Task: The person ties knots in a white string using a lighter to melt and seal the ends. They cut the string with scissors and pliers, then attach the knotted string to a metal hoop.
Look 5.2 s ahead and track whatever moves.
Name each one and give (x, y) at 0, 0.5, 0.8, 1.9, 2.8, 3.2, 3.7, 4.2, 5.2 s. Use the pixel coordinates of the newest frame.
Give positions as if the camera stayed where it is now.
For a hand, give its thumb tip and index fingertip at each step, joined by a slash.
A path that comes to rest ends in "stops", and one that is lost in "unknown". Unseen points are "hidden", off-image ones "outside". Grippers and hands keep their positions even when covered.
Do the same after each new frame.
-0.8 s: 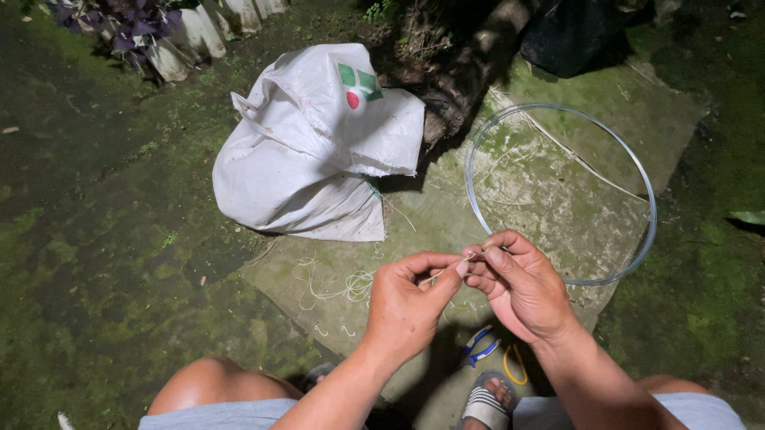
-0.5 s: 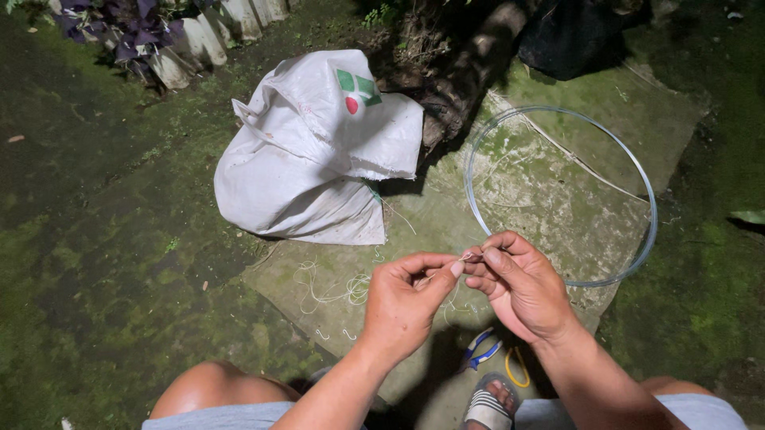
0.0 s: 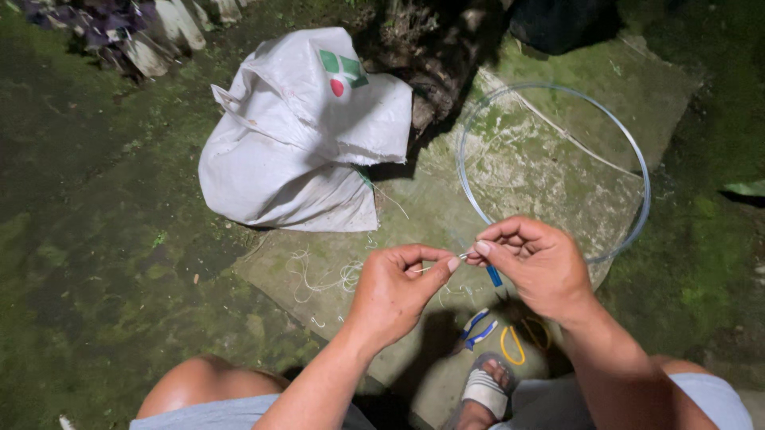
small white wire hook: (465, 254) (468, 246) (469, 242) (440, 179) (463, 235) (465, 237) (466, 235) (464, 235) (455, 230)
blue and white handled pliers: (475, 332) (475, 332) (475, 332) (456, 274) (470, 264) (473, 263) (472, 263) (473, 262) (475, 256)
left hand: (454, 265)/(453, 266) (448, 257)/(448, 262) (449, 254)/(452, 260) (416, 198)/(425, 198) (441, 249)/(445, 254) (441, 249)/(441, 257) (444, 248)/(445, 255) (444, 250)/(444, 253) (438, 243)/(443, 245)
right hand: (486, 247)/(481, 239) (498, 222)/(492, 222) (486, 311)/(481, 304) (461, 271)/(469, 273) (467, 266)/(474, 247) (471, 263)/(479, 249) (467, 261)/(480, 255) (475, 261)/(481, 254) (462, 265)/(455, 249)

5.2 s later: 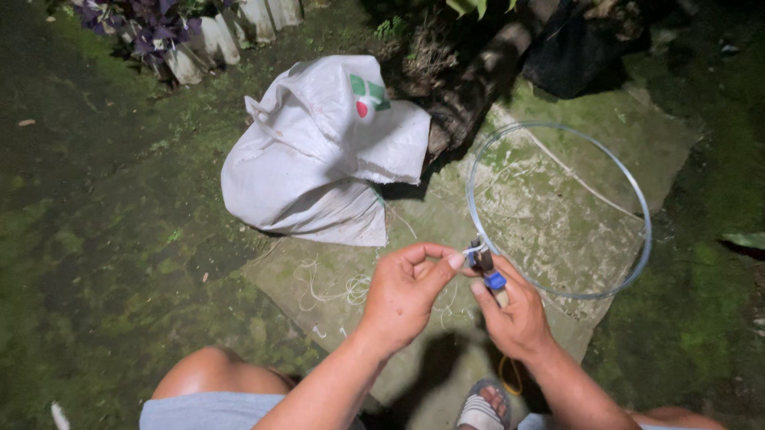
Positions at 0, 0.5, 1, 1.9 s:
small white wire hook: (473, 248) hidden hidden (275, 309)
blue and white handled pliers: (491, 275) (439, 356) (430, 381) (437, 385)
left hand: (456, 259)/(460, 262) (380, 261)/(376, 259) (311, 226)/(306, 225) (257, 308)/(254, 301)
right hand: (475, 284)/(469, 268) (448, 370)/(460, 365) (451, 391)/(450, 385) (454, 394)/(452, 391)

